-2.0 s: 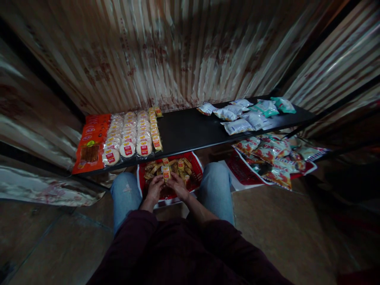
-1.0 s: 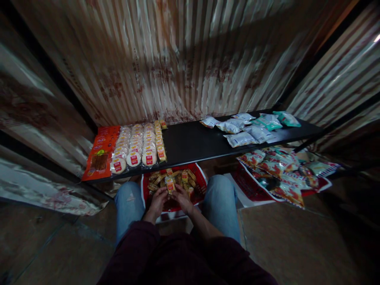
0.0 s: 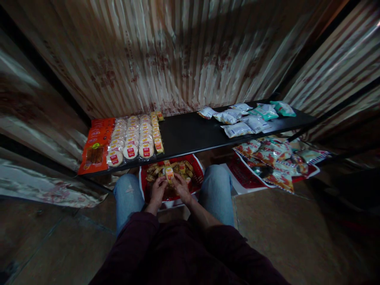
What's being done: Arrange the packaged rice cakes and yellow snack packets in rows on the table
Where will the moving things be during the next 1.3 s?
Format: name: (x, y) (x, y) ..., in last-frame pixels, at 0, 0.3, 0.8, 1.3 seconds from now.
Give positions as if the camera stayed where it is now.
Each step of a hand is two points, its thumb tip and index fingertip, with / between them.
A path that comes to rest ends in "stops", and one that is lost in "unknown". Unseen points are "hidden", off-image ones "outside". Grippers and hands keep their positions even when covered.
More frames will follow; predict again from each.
small yellow snack packet: (169, 174) (172, 164) (174, 136) (168, 128)
left hand: (169, 180)/(166, 178) (170, 172)/(169, 168) (172, 145)/(172, 140) (172, 134)/(173, 131)
right hand: (171, 178)/(171, 175) (174, 169)/(174, 166) (175, 140)/(175, 139) (171, 133)/(171, 131)

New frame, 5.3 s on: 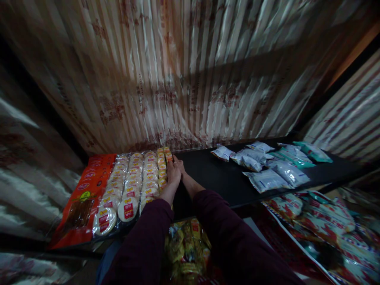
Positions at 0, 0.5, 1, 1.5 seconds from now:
left hand: (175, 163)/(174, 160) (174, 161)/(172, 157) (180, 168)/(178, 164) (199, 240)/(193, 218)

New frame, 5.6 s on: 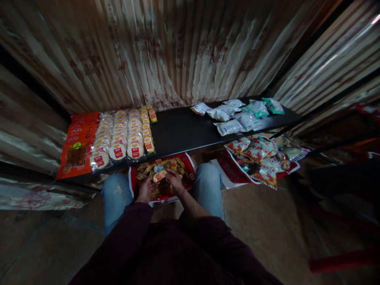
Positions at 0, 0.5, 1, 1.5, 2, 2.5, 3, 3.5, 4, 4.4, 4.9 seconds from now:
small yellow snack packet: (159, 176) (160, 175) (164, 173) (163, 175) (162, 172) (163, 170) (162, 169) (162, 168) (164, 173) (166, 170) (165, 164)
left hand: (152, 175)/(154, 176) (154, 176)/(155, 177) (161, 178)/(159, 175) (161, 178)/(159, 176) (160, 175)/(158, 174) (163, 174)/(160, 172) (161, 173)/(162, 172) (160, 173)/(162, 174) (161, 174)/(165, 172) (161, 171)/(164, 171) (167, 170)/(164, 169)
right hand: (165, 173)/(166, 170) (165, 173)/(166, 171) (167, 171)/(170, 167) (166, 171)/(167, 169) (166, 171)/(165, 166) (165, 172)/(166, 169) (168, 170)/(167, 168) (171, 168)/(169, 166) (171, 168)/(169, 167) (171, 167)/(168, 167) (168, 167)/(166, 167)

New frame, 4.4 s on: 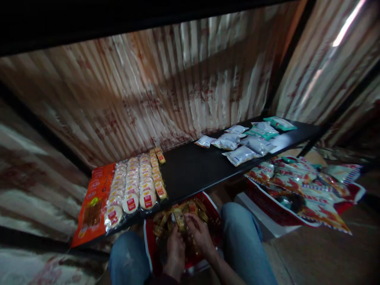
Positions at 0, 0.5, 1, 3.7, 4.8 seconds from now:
small yellow snack packet: (180, 220) (176, 212) (178, 198) (160, 159) (160, 158)
left hand: (175, 222)/(178, 221) (180, 220)/(177, 219) (181, 214)/(179, 205) (169, 164)/(165, 159) (170, 162)/(168, 156)
right hand: (184, 215)/(181, 215) (181, 217)/(179, 216) (181, 202)/(179, 198) (164, 164)/(164, 157) (166, 164)/(163, 156)

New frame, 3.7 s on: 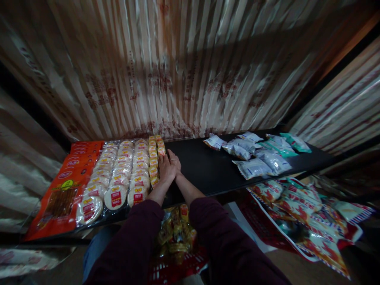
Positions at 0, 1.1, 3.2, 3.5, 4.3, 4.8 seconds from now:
left hand: (171, 160)/(168, 153) (173, 159)/(172, 151) (161, 246)/(160, 237) (163, 241)/(161, 233) (160, 234)/(158, 231) (162, 236)/(159, 233)
right hand: (165, 159)/(166, 150) (168, 159)/(166, 149) (165, 234)/(165, 230) (166, 237)/(168, 226) (165, 231)/(164, 227) unknown

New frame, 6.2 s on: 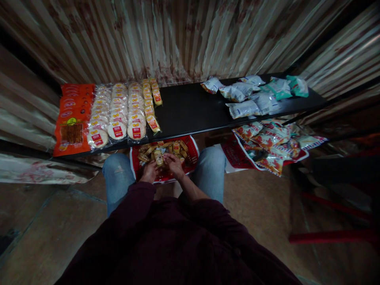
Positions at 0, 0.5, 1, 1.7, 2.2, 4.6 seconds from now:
small yellow snack packet: (159, 158) (158, 161) (161, 159) (170, 155) (176, 130) (161, 103)
left hand: (159, 161)/(158, 158) (157, 163)/(158, 159) (159, 159)/(157, 157) (165, 160)/(167, 156) (170, 138)/(172, 129) (172, 108)/(171, 99)

